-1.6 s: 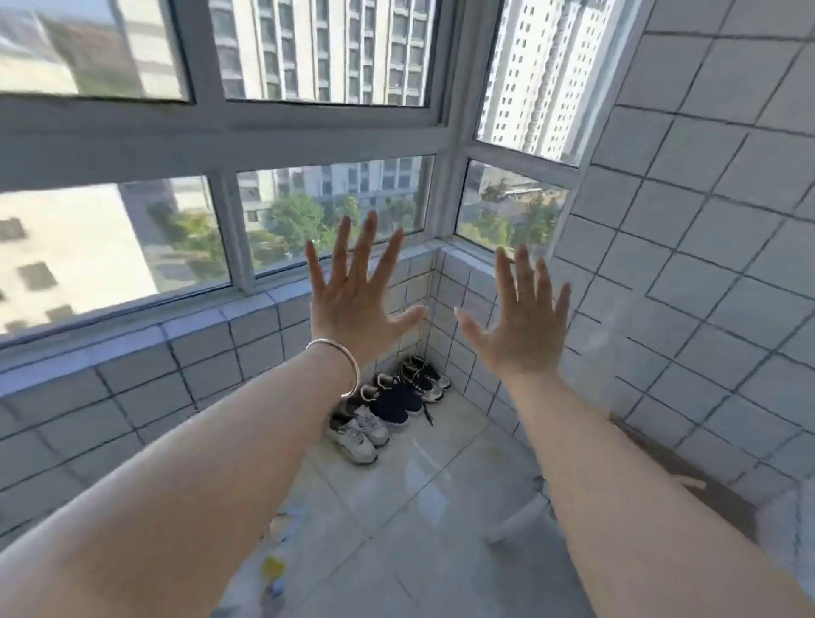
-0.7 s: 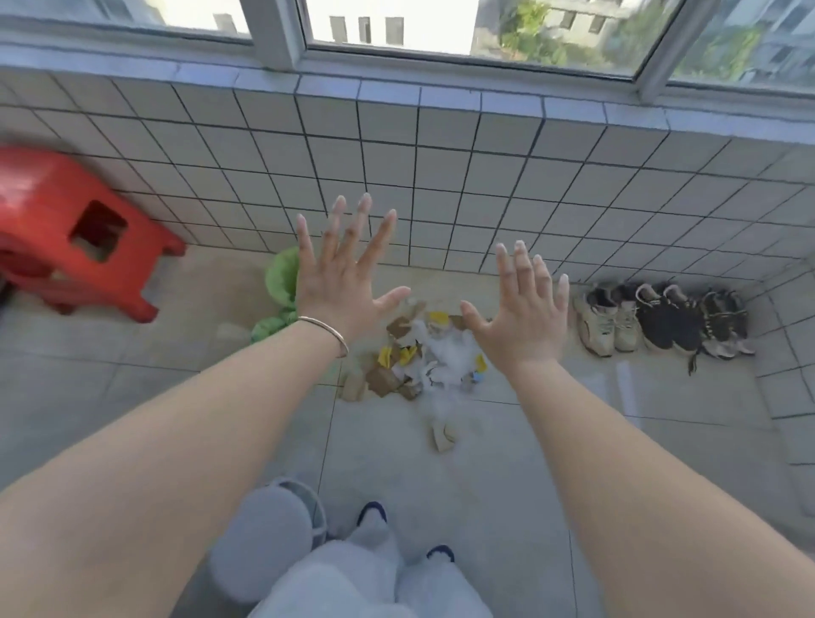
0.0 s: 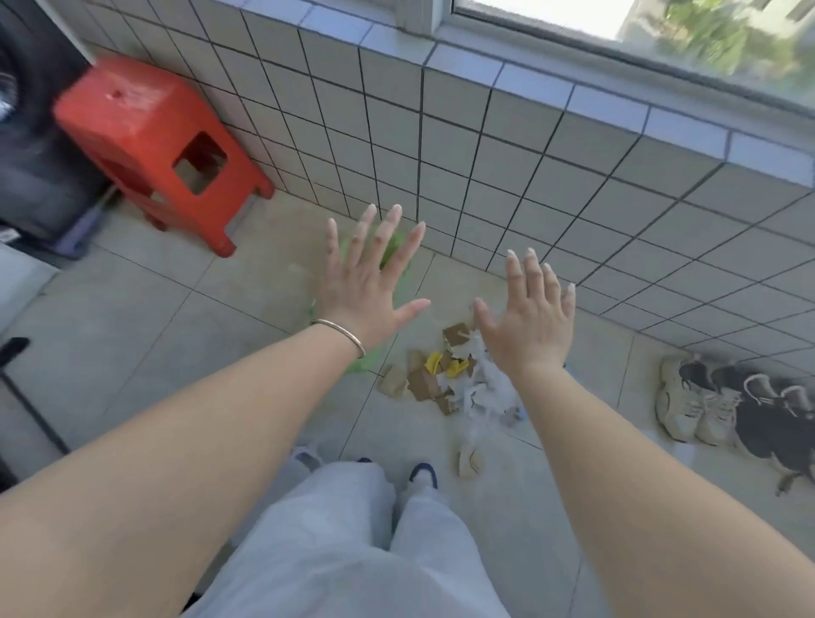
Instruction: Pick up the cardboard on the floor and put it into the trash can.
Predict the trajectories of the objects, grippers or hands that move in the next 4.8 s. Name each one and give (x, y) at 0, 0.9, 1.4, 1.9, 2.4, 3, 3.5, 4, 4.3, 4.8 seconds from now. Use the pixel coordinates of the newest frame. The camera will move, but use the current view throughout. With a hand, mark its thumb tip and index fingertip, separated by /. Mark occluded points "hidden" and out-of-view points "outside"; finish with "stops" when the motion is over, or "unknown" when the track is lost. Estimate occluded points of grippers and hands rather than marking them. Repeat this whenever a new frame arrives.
taped cardboard piece with white label: (423, 384) (423, 384) (423, 384) (423, 384) (425, 384) (444, 380) (439, 377) (427, 362) (415, 348) (421, 347)
small tan cardboard scrap: hidden (418, 356) (418, 356) (418, 356) (418, 354) (422, 364) (429, 361) (420, 346) (409, 336) (411, 336)
beige cardboard square: (392, 381) (392, 381) (392, 381) (392, 381) (392, 381) (392, 381) (392, 381) (392, 381) (392, 381) (417, 383)
left hand: (429, 293)/(418, 213) (418, 303)/(441, 266) (425, 355)/(440, 333) (415, 353)/(418, 350) (429, 372)/(425, 370) (420, 354)/(423, 353) (428, 371)/(430, 372) (428, 358)/(423, 358) (417, 345)/(410, 344) (421, 344)/(416, 346)
right hand: (481, 295)/(515, 248) (491, 351)/(511, 332) (461, 377)/(475, 366) (450, 383)/(452, 377) (434, 383)/(436, 392) (453, 380)/(452, 382) (444, 383)/(441, 382) (429, 371)/(429, 372) (395, 381)/(411, 378) (425, 381)/(432, 383)

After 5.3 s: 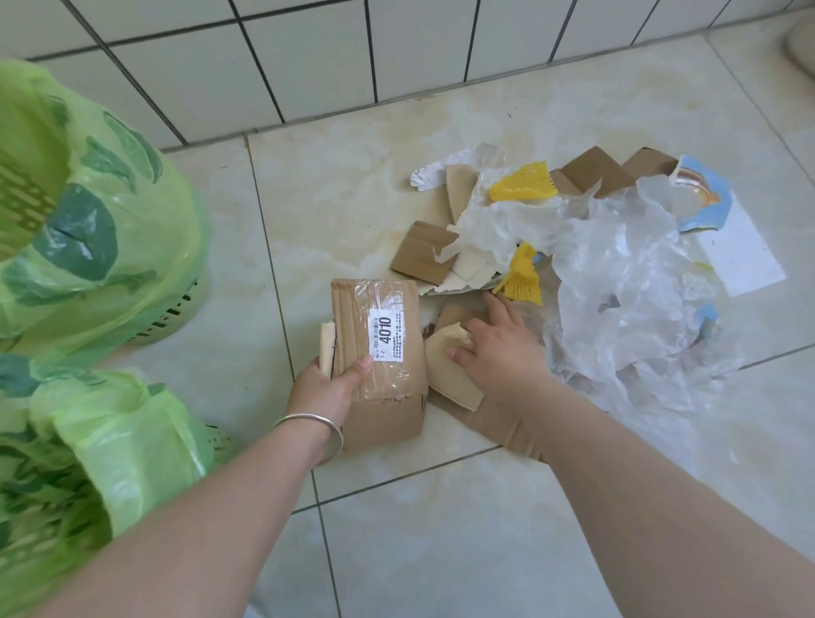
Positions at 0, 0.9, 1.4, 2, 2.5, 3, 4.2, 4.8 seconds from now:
taped cardboard piece with white label: (378, 361) (231, 349) hidden (36, 456) (82, 451) (46, 461) stops
small tan cardboard scrap: (327, 348) (91, 327) hidden hidden hidden hidden hidden hidden
beige cardboard square: (452, 366) hidden hidden outside (35, 551) hidden hidden hidden
folded beige cardboard piece: (710, 531) (710, 531) (710, 531) (710, 531) (710, 531) (710, 531) (683, 495) (808, 369)
left hand: (369, 352)/(360, 357) (178, 324)/(174, 327) unknown
right hand: (448, 341)/(464, 328) (427, 211)/(481, 113) unknown

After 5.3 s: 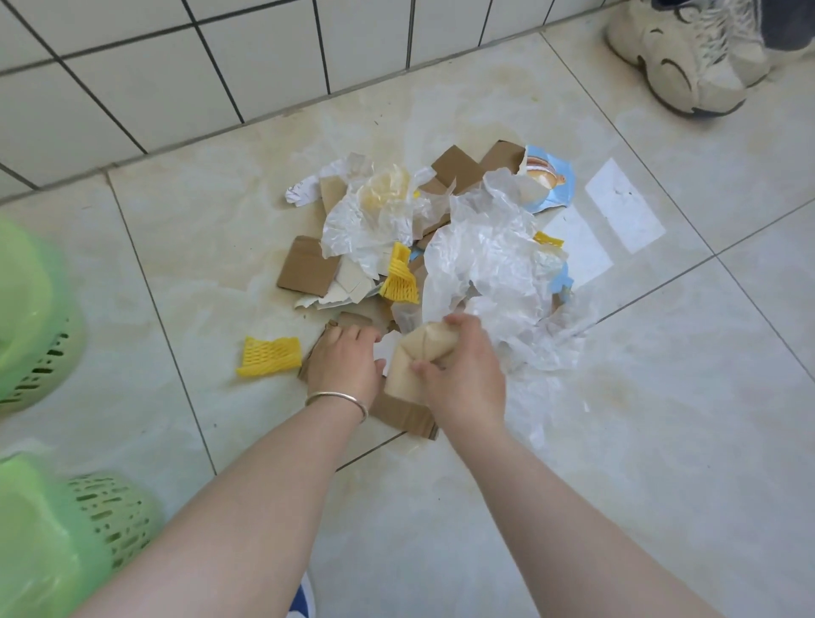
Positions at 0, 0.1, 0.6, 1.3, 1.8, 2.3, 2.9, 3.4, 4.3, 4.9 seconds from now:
folded beige cardboard piece: (418, 359) (407, 375) (453, 385) (399, 419) (413, 415) (426, 401) outside outside outside hidden
long brown cardboard strip: (397, 410) (377, 406) (397, 399) (357, 423) (397, 449) (395, 452) outside outside outside outside
white and blue carton scrap: (386, 348) (386, 348) (401, 351) (371, 376) (374, 369) (359, 363) hidden outside hidden hidden
left hand: (380, 349)/(377, 324) (377, 351)/(372, 323) (383, 349)/(367, 351) (357, 381)/(340, 387) (357, 379)/(336, 388) (340, 372)/(320, 380) unknown
right hand: (418, 357)/(445, 313) (409, 372)/(424, 335) (468, 374)/(470, 365) (401, 407)/(417, 379) (412, 410)/(430, 389) (425, 400)/(444, 359) outside outside outside (383, 437)/(370, 434)

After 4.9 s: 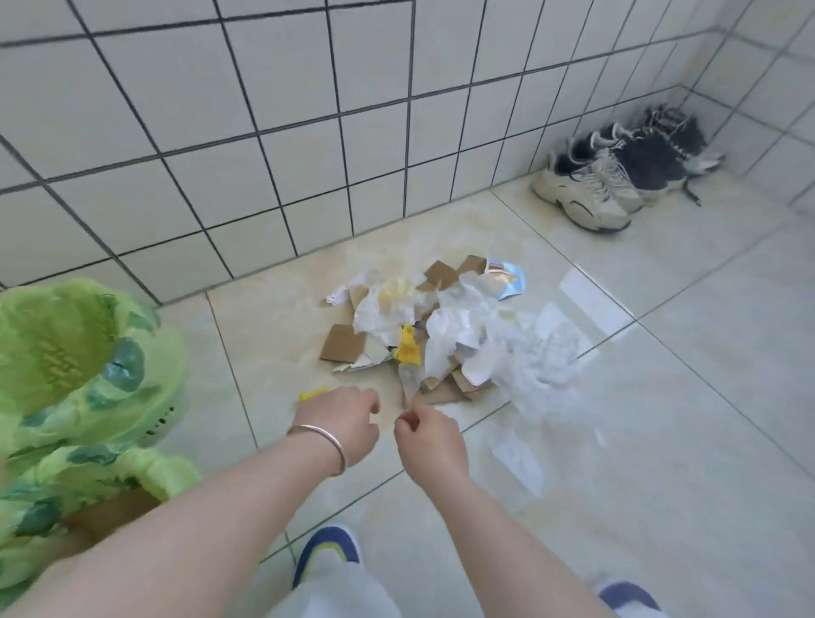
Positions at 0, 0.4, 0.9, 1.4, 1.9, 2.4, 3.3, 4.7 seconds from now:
large torn brown cardboard piece: hidden hidden (443, 357) (443, 361) (450, 377) (458, 374) (459, 327) (45, 500)
cardboard piece with white paper: (476, 372) (476, 372) (482, 363) (490, 342) (502, 353) (504, 358) (525, 315) (137, 471)
left hand: (376, 414)/(380, 400) (424, 421)/(427, 410) (439, 360)/(435, 325) (430, 346)/(429, 330) (443, 358)/(414, 338) (451, 355)/(449, 357) (464, 330)/(460, 317) (34, 555)/(32, 538)
right hand: (405, 417)/(396, 423) (462, 407)/(463, 403) (470, 371)/(484, 387) (486, 350)/(485, 363) (502, 363)/(499, 368) (505, 368)/(502, 373) (529, 335)/(521, 343) (103, 544)/(109, 540)

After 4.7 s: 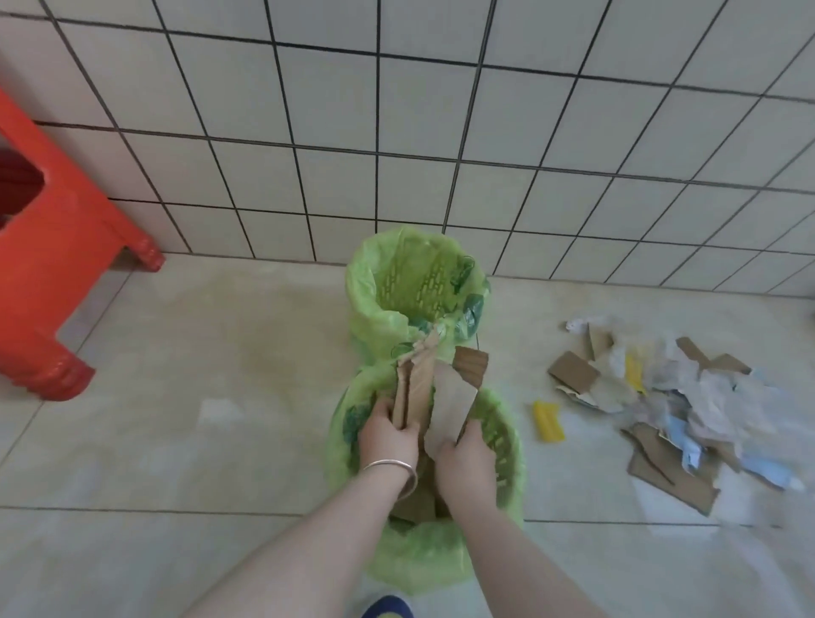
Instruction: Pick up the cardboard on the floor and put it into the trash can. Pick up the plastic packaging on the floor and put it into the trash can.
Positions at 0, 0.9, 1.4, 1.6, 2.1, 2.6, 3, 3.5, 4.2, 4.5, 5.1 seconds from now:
large torn brown cardboard piece: (415, 386) (396, 394) (386, 392) (383, 401) stops
cardboard piece with white paper: (455, 398) (441, 434) (435, 425) (445, 407) (426, 435) stops
brown cardboard square: (574, 372) (574, 372) (574, 372) (574, 372) (574, 372) (574, 372) (574, 372) (577, 369) (573, 397) (592, 400) (614, 440)
torn white paperboard scrap: (604, 396) (604, 396) (604, 396) (604, 396) (604, 396) (604, 396) (604, 396) (600, 392) (613, 410) (624, 419) (636, 451)
left hand: (416, 421)/(407, 408) (389, 408)/(367, 420) (405, 422)/(400, 447) (451, 431)/(453, 438) (780, 514)/outside (688, 459)/(698, 455) (611, 404)/(616, 405) (581, 376)/(566, 360) (579, 380)/(564, 385) (596, 382)/(596, 382) (625, 426)/(617, 420)
right hand: (455, 441)/(453, 440) (465, 442)/(458, 454) (445, 445)/(439, 463) (473, 434)/(475, 455) (792, 521)/(779, 529) (719, 476)/(715, 475) (658, 434)/(644, 430) (609, 386)/(605, 378) (646, 410)/(657, 385) (650, 419)/(662, 400) (654, 443)/(657, 441)

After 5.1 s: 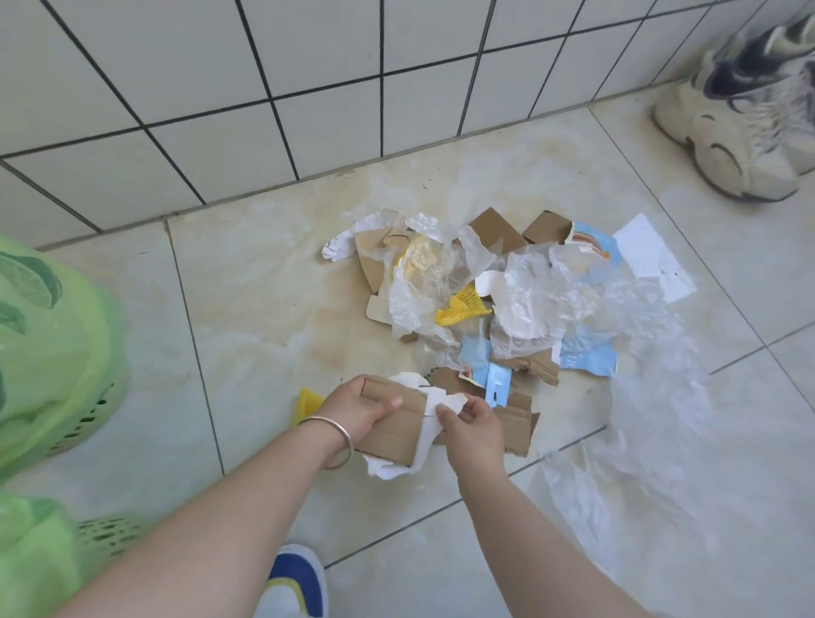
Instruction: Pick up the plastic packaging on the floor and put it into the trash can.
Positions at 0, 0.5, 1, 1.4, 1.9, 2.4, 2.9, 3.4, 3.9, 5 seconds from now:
brown cardboard square: (391, 420) (407, 424) (417, 433) (390, 408) outside outside hidden hidden hidden hidden
torn white paperboard scrap: (424, 420) (441, 427) (451, 442) (432, 389) (124, 493) outside outside hidden hidden hidden
blue carton scrap with brown cardboard: (488, 382) (473, 371) (476, 368) (497, 380) outside hidden outside outside hidden hidden
left hand: (401, 396)/(393, 387) (412, 407)/(409, 400) (425, 415)/(424, 412) (396, 386)/(391, 378) (57, 571)/(36, 553) outside outside outside outside (442, 378)/(437, 353)
right hand: (442, 404)/(446, 398) (490, 370)/(502, 382) (478, 367)/(492, 381) (520, 381)/(515, 373) (348, 592)/outside unknown

